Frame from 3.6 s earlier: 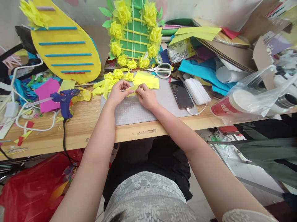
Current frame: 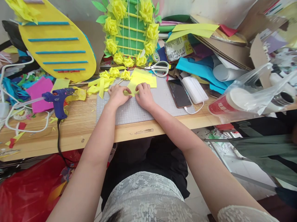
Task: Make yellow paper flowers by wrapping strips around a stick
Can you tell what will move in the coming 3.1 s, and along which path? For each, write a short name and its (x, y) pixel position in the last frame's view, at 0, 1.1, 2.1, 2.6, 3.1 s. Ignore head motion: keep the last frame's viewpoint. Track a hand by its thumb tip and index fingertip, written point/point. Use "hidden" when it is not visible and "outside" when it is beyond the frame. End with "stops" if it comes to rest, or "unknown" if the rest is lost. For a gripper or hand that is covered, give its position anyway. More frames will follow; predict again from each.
left hand: (132, 96)/(130, 93) (133, 97)/(135, 94) (134, 95)/(135, 90) (134, 95)/(134, 91) (135, 94)/(135, 94)
right hand: (138, 94)/(135, 91) (141, 97)/(138, 97) stops

